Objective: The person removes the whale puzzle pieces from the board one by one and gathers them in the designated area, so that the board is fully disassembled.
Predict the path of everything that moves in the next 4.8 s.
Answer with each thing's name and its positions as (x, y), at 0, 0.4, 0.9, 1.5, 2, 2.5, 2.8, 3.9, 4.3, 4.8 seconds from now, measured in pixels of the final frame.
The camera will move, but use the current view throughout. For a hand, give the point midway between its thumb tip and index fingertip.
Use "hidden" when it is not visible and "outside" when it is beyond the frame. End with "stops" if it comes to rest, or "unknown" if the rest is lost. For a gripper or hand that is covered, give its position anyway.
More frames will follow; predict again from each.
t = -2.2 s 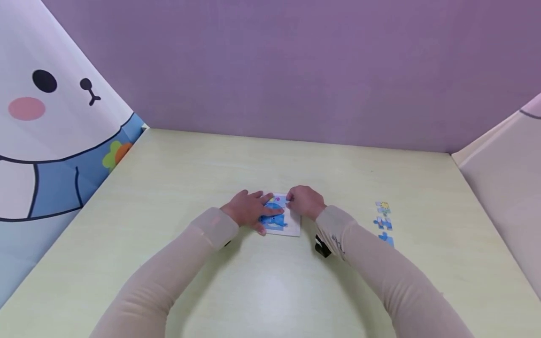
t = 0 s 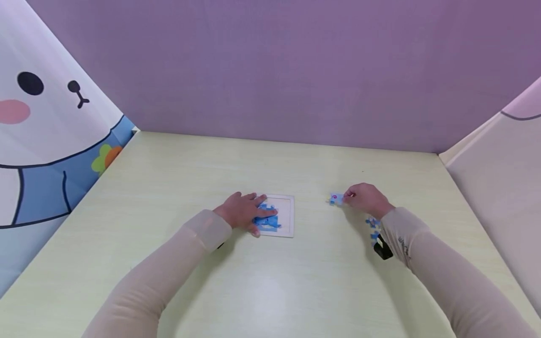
light blue puzzle piece with pink spot: (336, 199) (351, 199) (350, 203) stops
right hand: (343, 200) (356, 201) (357, 204) (358, 204) (350, 199) (296, 202) (277, 213) (271, 212) stops

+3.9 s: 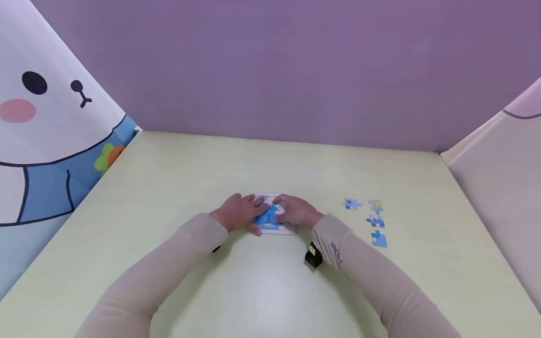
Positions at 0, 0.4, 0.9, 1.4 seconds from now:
left hand: (265, 220) (258, 231) stops

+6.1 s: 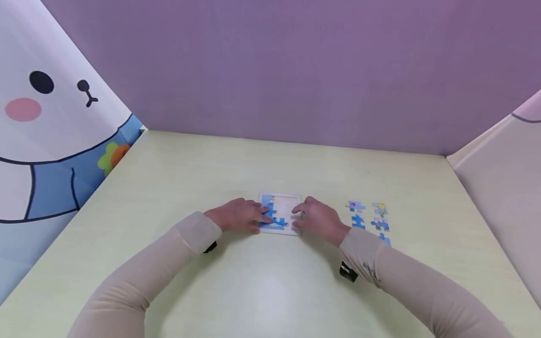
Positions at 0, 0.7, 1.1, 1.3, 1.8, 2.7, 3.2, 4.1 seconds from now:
blue whale-belly edge puzzle piece: (279, 224) (277, 224) (278, 223) (278, 224) (277, 223) (276, 224) (278, 223) (318, 226)
left hand: (264, 227) (261, 228) (262, 226) (263, 227) (263, 226) (263, 226) (261, 230) (257, 237)
right hand: (292, 221) (280, 226) (280, 225) (280, 226) (281, 225) (280, 222) (284, 222) (324, 227)

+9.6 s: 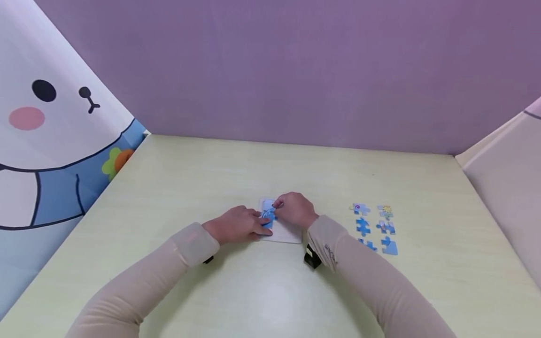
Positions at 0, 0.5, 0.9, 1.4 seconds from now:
pale blue corner puzzle piece: (268, 205) (283, 201) (298, 202) (315, 203)
right hand: (273, 211) (287, 207) (303, 207) (320, 207)

